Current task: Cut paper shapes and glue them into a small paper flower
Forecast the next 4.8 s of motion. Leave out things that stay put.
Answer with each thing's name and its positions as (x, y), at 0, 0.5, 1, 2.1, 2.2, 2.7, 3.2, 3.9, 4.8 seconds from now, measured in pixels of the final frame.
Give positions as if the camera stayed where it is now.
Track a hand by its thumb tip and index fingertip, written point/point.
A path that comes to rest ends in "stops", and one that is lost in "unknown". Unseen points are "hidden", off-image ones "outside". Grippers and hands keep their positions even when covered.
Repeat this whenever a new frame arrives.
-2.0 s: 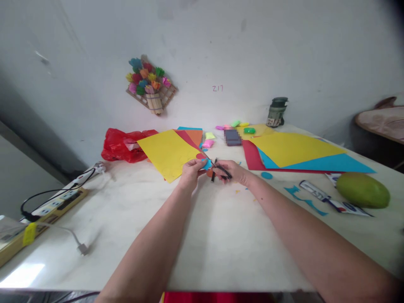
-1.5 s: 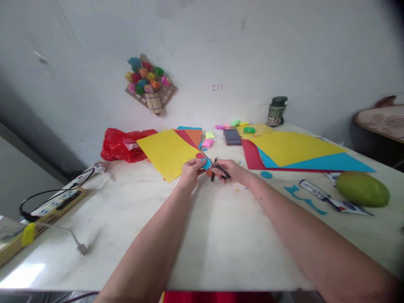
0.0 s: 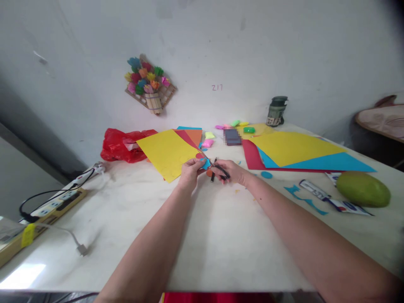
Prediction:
black-handled scissors: (215, 165) (214, 165) (214, 165) (218, 158) (219, 157) (223, 154) (225, 152) (221, 158) (221, 158)
small blue paper piece: (206, 165) (206, 165) (206, 165) (211, 168) (211, 168) (210, 167) (214, 173) stops
left hand: (205, 160)/(202, 164) (205, 160)/(202, 164) (205, 160)/(202, 164) (211, 164)/(209, 166) (212, 164)/(210, 166) (211, 164)/(208, 166) (216, 170)/(212, 172) stops
right hand: (211, 169)/(213, 173) (210, 170)/(213, 172) (211, 171)/(213, 172) (216, 166)/(215, 157) (216, 166)/(215, 157) (217, 162)/(219, 155) (221, 162)/(220, 152) (217, 168)/(213, 155) (218, 168)/(213, 156)

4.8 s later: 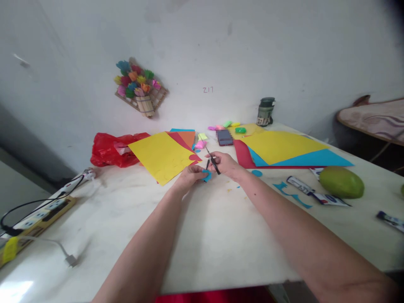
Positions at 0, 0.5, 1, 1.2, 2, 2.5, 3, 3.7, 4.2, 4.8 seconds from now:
black-handled scissors: (212, 159) (213, 156) (209, 163) (208, 164) (209, 166) stops
small blue paper piece: (207, 176) (200, 165) (199, 164) (198, 164) (199, 164) stops
left hand: (208, 174)/(206, 175) (201, 163)/(200, 166) (199, 162)/(199, 164) (198, 162)/(197, 164) (198, 163)/(196, 166) stops
right hand: (210, 169)/(205, 157) (207, 165)/(208, 157) (206, 169)/(204, 168) (206, 170)/(205, 171) (207, 171)/(208, 172) (206, 173)/(206, 172) (208, 173)/(206, 172) (207, 173)/(206, 173) (207, 173)/(206, 172) (206, 171)/(209, 175)

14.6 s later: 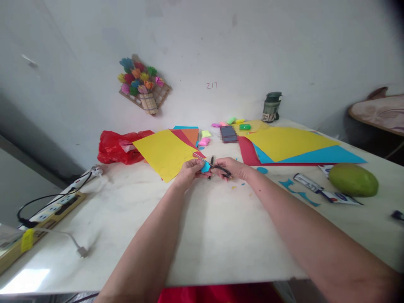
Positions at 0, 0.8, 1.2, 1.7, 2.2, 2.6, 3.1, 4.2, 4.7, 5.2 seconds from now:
black-handled scissors: (215, 166) (215, 165) (216, 159) (214, 159) (216, 157) (219, 153) (216, 156) (214, 159) (214, 163) (214, 164)
right hand: (211, 172)/(216, 172) (212, 172)/(217, 173) (216, 169)/(215, 164) (212, 169)/(211, 161) (213, 167)/(212, 158) (216, 163)/(216, 154) (215, 164)/(213, 156) (212, 165)/(211, 163) (212, 167)/(215, 170) (212, 168)/(215, 171)

